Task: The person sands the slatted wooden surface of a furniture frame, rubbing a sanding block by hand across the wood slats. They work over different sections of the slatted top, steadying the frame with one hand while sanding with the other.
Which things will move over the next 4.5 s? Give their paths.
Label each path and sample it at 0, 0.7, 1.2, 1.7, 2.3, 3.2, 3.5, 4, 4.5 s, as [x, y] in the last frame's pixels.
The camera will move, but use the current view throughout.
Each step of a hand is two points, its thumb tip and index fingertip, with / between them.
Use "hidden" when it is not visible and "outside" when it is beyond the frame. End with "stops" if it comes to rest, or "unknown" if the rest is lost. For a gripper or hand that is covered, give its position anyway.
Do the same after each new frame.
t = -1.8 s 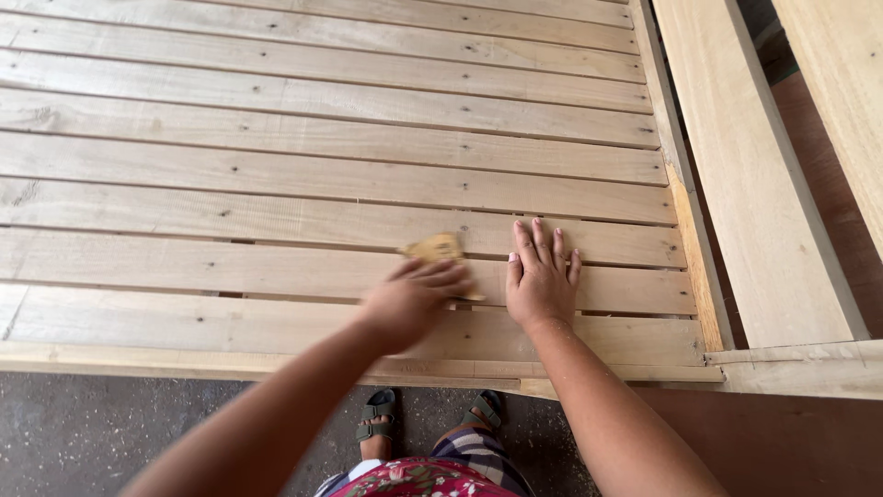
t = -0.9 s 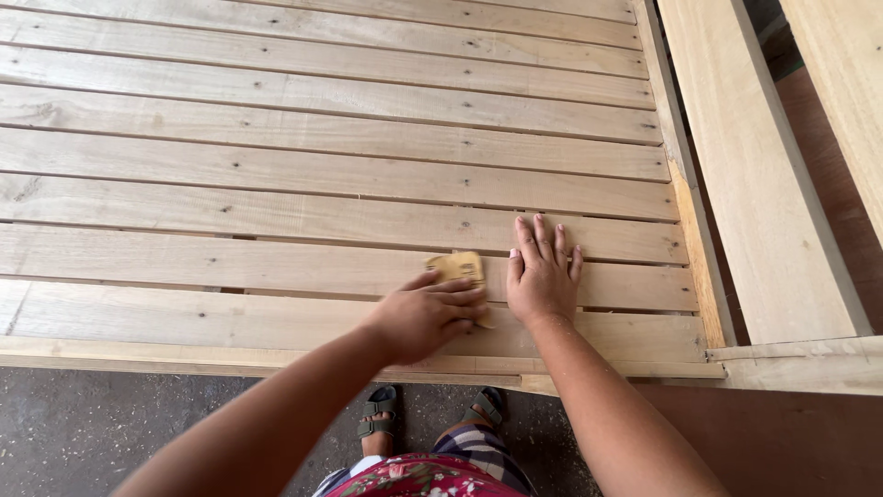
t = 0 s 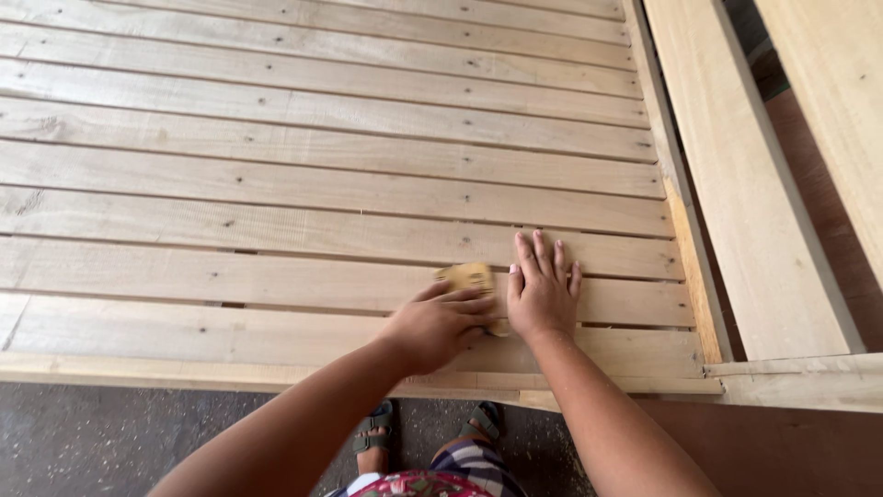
folded tan and black sandpaper: [469, 287] [422, 211] [214, 205] [407, 208] [356, 239] [403, 219] [336, 201] [382, 203] [218, 189]
left hand: [474, 338]/[487, 320] [437, 250]/[453, 220] [247, 232]/[255, 209] [418, 248]/[438, 228] [390, 250]/[391, 224] [426, 222]/[431, 233] [376, 229]/[377, 221] [413, 235]/[416, 223] [268, 211]/[275, 204]
right hand: [515, 268]/[522, 233] [489, 258]/[516, 224] [480, 246]/[513, 214] stops

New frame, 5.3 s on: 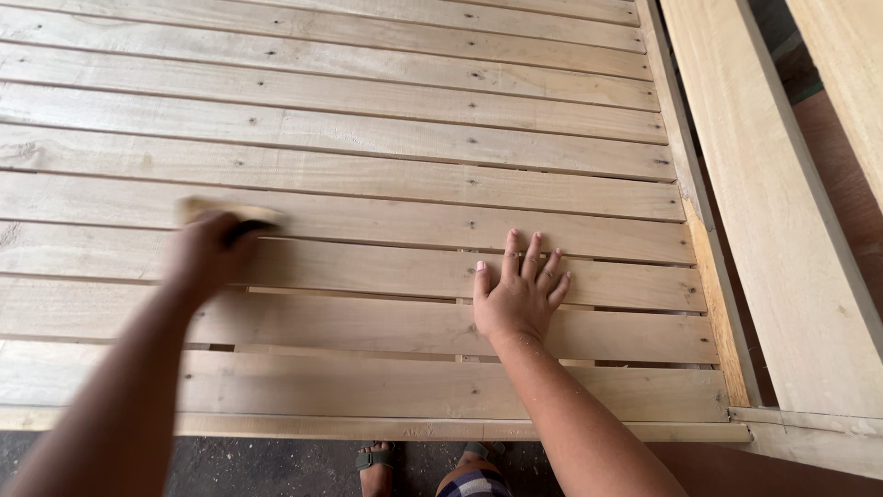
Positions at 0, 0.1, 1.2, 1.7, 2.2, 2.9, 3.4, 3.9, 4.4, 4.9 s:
folded tan and black sandpaper: [225, 215] [186, 218] [357, 205] [182, 204] [447, 215] [406, 212] [156, 233] [412, 237] [227, 249] [349, 232]
left hand: [268, 231]/[264, 214] [235, 234]/[223, 204] [382, 227]/[400, 191] [238, 201]/[231, 195] [471, 251]/[483, 221] [434, 241]/[447, 212] [214, 231]/[225, 199] [435, 278]/[450, 248] [278, 268]/[284, 233] [375, 271]/[397, 238]
right hand: [483, 267]/[517, 231] [484, 267]/[518, 230] [486, 269]/[518, 233] [492, 267]/[518, 232] [493, 268]/[519, 231] [494, 266]/[520, 231] [494, 263]/[519, 229] [499, 276]/[518, 238] [503, 283]/[525, 246] [508, 284]/[524, 247]

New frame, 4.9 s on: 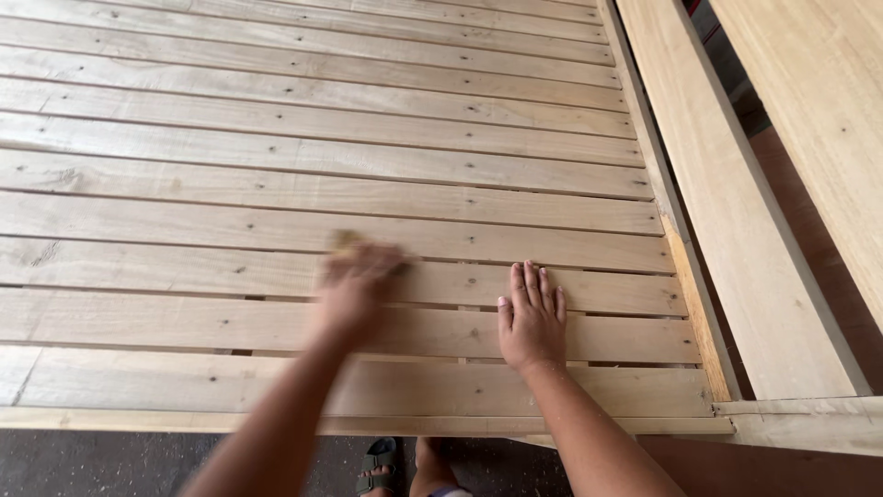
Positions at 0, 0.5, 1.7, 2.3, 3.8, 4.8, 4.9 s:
folded tan and black sandpaper: [356, 251] [333, 263] [319, 295] [438, 298] [178, 331] [163, 317] [259, 283]
left hand: [380, 288]/[400, 256] [373, 301]/[380, 257] [350, 343]/[370, 313] [456, 345]/[476, 320] [209, 366]/[248, 328] [210, 338]/[232, 297] [290, 335]/[313, 304]
right hand: [505, 299]/[518, 264] [498, 296]/[514, 261] [507, 307]/[510, 277] [515, 301]/[507, 277] [509, 302]/[508, 278] [491, 312]/[508, 274] [492, 314]/[509, 276]

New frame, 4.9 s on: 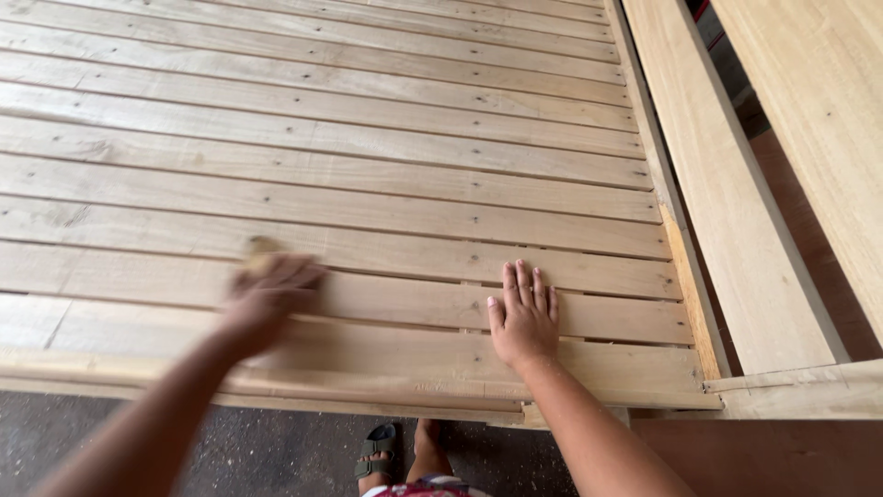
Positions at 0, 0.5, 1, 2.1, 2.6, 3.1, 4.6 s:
folded tan and black sandpaper: [270, 260] [304, 209] [449, 199] [359, 169] [426, 178] [228, 168] [351, 194]
left hand: [298, 310]/[321, 282] [336, 241]/[350, 215] [462, 238]/[482, 213] [384, 195]/[392, 178] [443, 202]/[450, 184] [274, 182]/[283, 161] [374, 223]/[386, 206]
right hand: [493, 299]/[511, 263] [496, 282]/[516, 248] [487, 261]/[514, 228] stops

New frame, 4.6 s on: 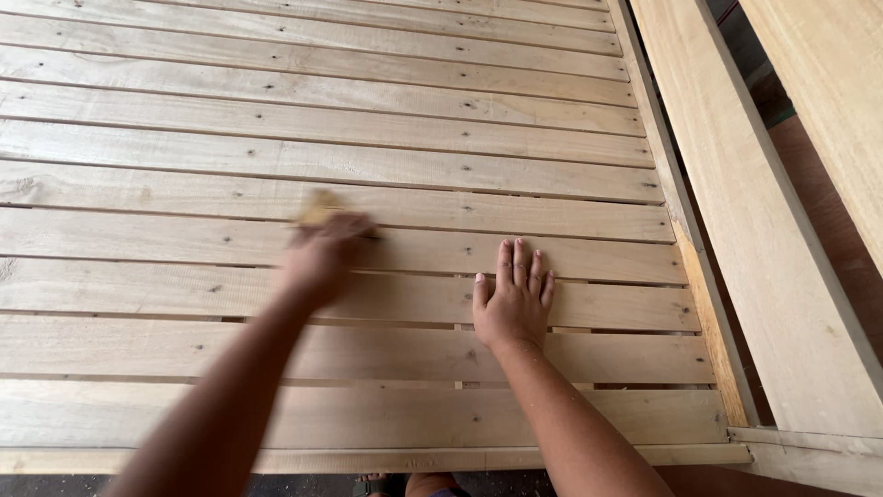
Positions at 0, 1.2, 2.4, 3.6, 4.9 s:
folded tan and black sandpaper: [328, 214] [325, 215] [322, 212] [228, 208] [444, 220]
left hand: [356, 246]/[369, 225] [347, 228]/[350, 218] [340, 226]/[348, 220] [262, 219]/[267, 213] [462, 232]/[461, 232]

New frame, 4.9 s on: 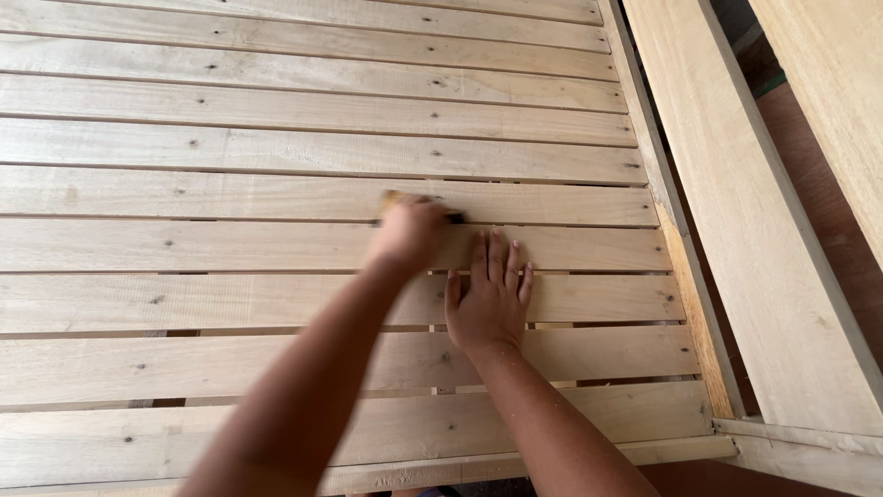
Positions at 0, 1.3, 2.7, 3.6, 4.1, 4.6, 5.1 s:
folded tan and black sandpaper: [418, 207] [332, 206] [366, 196] [399, 198] [118, 236] [392, 250] [199, 262]
left hand: [437, 220]/[437, 219] [348, 214]/[356, 204] [390, 219]/[399, 192] [418, 223]/[436, 195] [171, 240]/[175, 207] [406, 283]/[425, 250] [258, 283]/[259, 242]

